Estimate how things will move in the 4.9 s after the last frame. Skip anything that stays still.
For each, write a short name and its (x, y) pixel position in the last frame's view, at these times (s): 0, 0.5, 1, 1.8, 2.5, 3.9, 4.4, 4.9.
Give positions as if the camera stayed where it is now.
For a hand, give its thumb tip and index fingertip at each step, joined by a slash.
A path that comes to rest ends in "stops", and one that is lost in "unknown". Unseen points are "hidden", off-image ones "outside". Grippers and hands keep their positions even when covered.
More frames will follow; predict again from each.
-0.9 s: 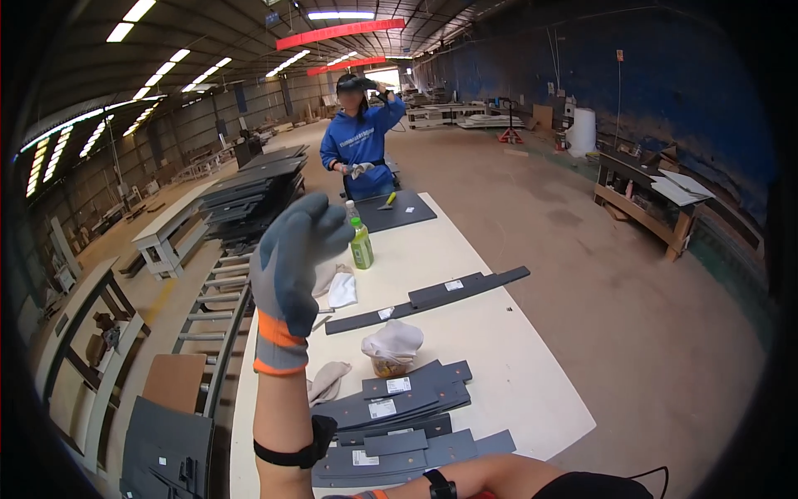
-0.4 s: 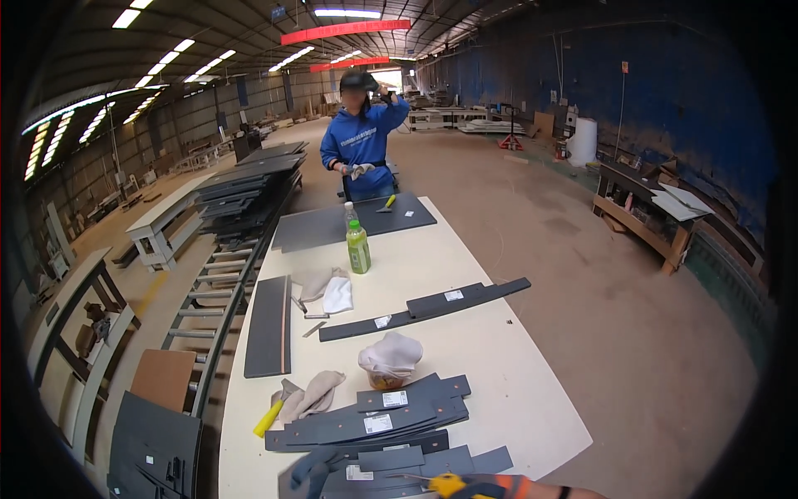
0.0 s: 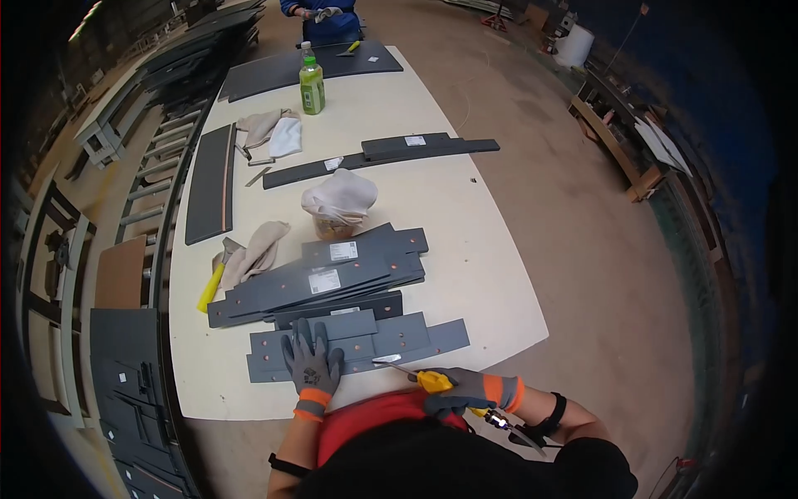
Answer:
yellow air blow gun: (431, 380) (509, 354) (560, 332) hidden hidden hidden hidden hidden
jar with white cloth on top: (339, 206) (339, 206) (339, 206) (327, 216) (233, 191) stops
yellow-handled scraper: (213, 283) (213, 283) (213, 283) (203, 283) (196, 282) (192, 306) (222, 331) (472, 356)
small stack of dark gray panels: (362, 344) (362, 344) (362, 344) (362, 344) (362, 344) (348, 344) (338, 335) (340, 327)
left hand: (337, 354)/(317, 328) (340, 359)/(319, 340) (306, 366)/(277, 342) (246, 273)/(216, 247) (211, 295)/(195, 284) (201, 324)/(198, 326) (250, 370)/(231, 357) (336, 351)/(311, 313)
right hand: (431, 404)/(416, 384) (498, 368)/(496, 349) (554, 340)/(556, 329) (341, 209)/(338, 176) (236, 185)/(236, 162) (363, 371)/(343, 364) (323, 363)/(309, 338) (458, 348)/(459, 335)

